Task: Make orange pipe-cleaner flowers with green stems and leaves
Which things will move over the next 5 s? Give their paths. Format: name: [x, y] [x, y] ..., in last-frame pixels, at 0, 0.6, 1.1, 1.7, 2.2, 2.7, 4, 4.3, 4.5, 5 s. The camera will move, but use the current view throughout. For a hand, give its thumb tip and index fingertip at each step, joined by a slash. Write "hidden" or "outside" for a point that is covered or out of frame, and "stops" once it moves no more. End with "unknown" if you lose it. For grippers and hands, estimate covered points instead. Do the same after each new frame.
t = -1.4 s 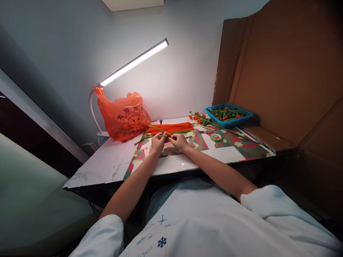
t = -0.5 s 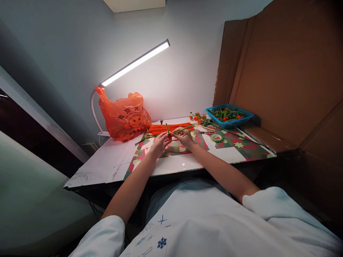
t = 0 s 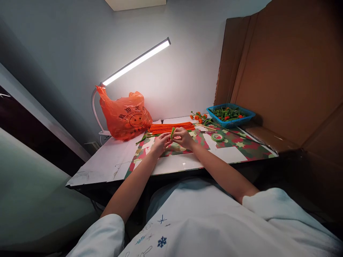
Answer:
right hand: [169, 139]/[171, 141] [171, 135]/[169, 135] [172, 134]/[168, 135] [172, 133]/[171, 134] [172, 132]/[171, 135] [169, 133]/[172, 136] [171, 133]/[171, 137] [171, 130]/[172, 136] [171, 131]/[174, 136] [173, 132]/[170, 132]

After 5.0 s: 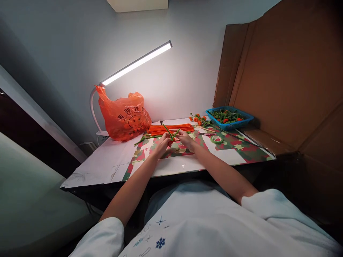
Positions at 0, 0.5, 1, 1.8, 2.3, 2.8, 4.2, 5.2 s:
right hand: [172, 134]/[169, 134] [172, 137]/[171, 139] [174, 136]/[172, 137] [174, 137]/[177, 141] [173, 136]/[173, 141] [172, 134]/[174, 136] stops

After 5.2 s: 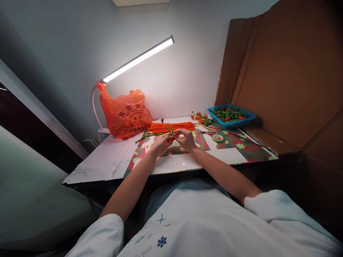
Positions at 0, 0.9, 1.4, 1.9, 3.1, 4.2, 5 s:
left hand: [172, 138]/[172, 137] [173, 134]/[172, 135] [173, 136]/[171, 135] [171, 134]/[168, 133] [171, 132]/[166, 136] [172, 133]/[171, 131] [171, 131]/[166, 132]

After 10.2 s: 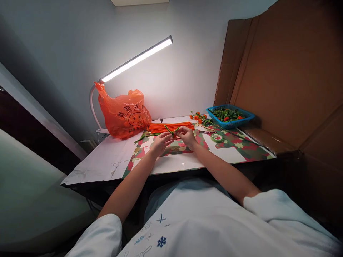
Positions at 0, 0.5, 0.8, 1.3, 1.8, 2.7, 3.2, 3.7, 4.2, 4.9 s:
left hand: [173, 134]/[171, 134] [173, 135]/[172, 136] [174, 135]/[172, 136] [174, 137]/[171, 137] [173, 136]/[170, 135] [171, 132]/[171, 135] [173, 134]/[171, 138] [173, 136]/[172, 140] [172, 136]/[169, 138] [174, 137]/[173, 141]

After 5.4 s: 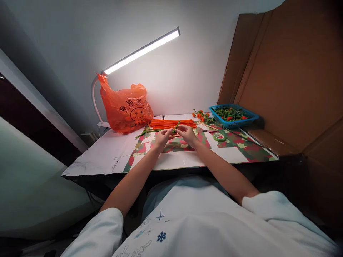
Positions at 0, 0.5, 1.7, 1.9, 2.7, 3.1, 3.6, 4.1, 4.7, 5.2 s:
left hand: [173, 128]/[172, 133] [176, 132]/[175, 129] [177, 133]/[178, 134] [177, 133]/[178, 133] [177, 138]/[176, 135] [176, 135]/[176, 134] [178, 137]/[176, 134] [176, 136]/[176, 136] [176, 139]/[175, 135] [174, 137]/[175, 135]
right hand: [174, 130]/[176, 130] [177, 128]/[178, 130] [175, 132]/[177, 136] [175, 131]/[176, 135] [174, 132]/[179, 138] [175, 132]/[177, 135] [176, 134]/[177, 137] [176, 134]/[179, 136] [177, 136]/[178, 139] [176, 138]/[178, 138]

